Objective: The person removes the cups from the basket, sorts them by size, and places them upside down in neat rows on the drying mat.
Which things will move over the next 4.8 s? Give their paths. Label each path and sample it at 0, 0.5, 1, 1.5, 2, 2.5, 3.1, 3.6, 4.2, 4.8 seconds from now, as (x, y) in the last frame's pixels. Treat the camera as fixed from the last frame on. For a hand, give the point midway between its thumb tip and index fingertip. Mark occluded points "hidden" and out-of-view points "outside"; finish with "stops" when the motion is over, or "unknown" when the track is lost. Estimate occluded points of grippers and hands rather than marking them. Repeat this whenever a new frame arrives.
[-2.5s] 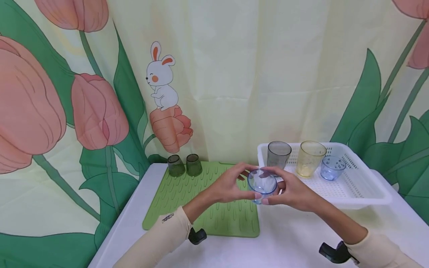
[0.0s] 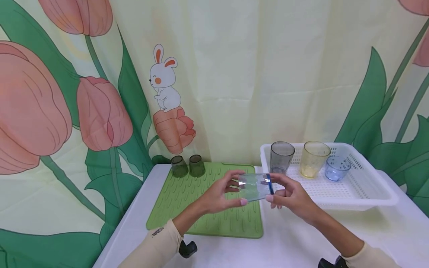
small clear blue cup: (255, 187) (245, 185) (237, 178) (228, 167) (219, 163) (215, 160) (213, 158) (216, 160) (214, 163) (214, 164)
left hand: (249, 187) (239, 188) (219, 197) (197, 205) (175, 213) (167, 217) stops
right hand: (270, 188) (256, 183) (246, 174) (233, 163) (222, 157) (217, 155) (215, 153) (217, 155) (216, 159) (216, 161)

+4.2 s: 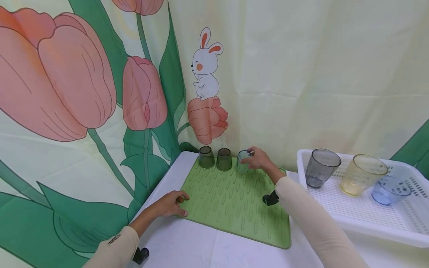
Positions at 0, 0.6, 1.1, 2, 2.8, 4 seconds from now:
right hand: (246, 157) (246, 159) (247, 159) (249, 159) (266, 172) (365, 193)

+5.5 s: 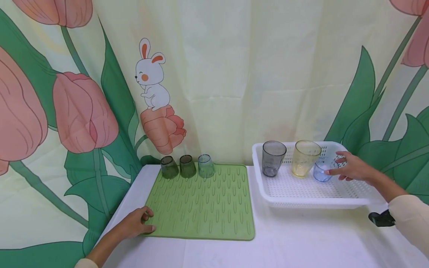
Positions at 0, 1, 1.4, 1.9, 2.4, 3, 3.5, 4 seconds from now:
small clear blue cup: (324, 170) (324, 173) (325, 175) (323, 168) (309, 170) (278, 193) (271, 198) (265, 195)
left hand: (155, 224) (176, 208) (200, 204) (222, 197) (241, 187) (266, 195) (268, 200) (263, 195)
right hand: (335, 163) (329, 172) (327, 173) (326, 166) (313, 168) (280, 192) (272, 199) (270, 201)

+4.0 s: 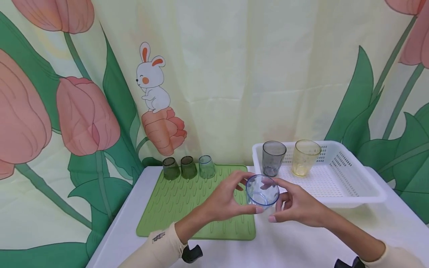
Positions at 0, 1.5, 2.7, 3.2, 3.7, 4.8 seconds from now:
small clear blue cup: (262, 193) (254, 193) (242, 195) (232, 191) (229, 173) (225, 165)
left hand: (262, 194) (246, 192) (234, 197) (214, 200) (182, 209) (153, 223)
right hand: (269, 200) (264, 198) (254, 196) (243, 188) (233, 171) (227, 160)

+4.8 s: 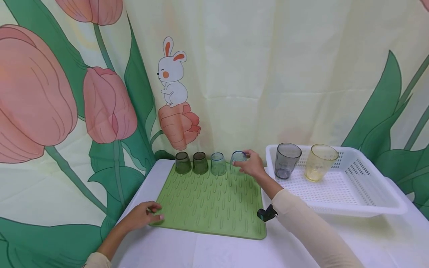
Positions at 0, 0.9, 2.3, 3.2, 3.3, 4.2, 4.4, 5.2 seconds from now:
left hand: (164, 215) (163, 218) (164, 218) (174, 210) (179, 209) (213, 197) (222, 195) (247, 180)
right hand: (240, 159) (241, 160) (242, 157) (243, 166) (245, 169) (282, 176) (299, 164) (328, 152)

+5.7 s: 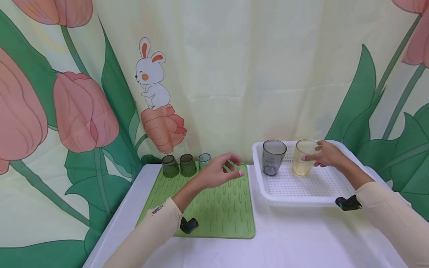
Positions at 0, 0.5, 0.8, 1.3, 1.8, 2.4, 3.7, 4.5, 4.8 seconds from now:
tall clear yellow cup: (305, 158) (309, 163) (309, 161) (302, 168) (287, 184) (279, 196) (264, 187) (272, 198) (269, 198)
left hand: (246, 168) (255, 165) (260, 161) (273, 160) (283, 179) (279, 189) (257, 174) (246, 189) (246, 193)
right hand: (312, 152) (312, 156) (314, 154) (307, 161) (292, 181) (285, 191) (267, 210) (292, 204) (291, 203)

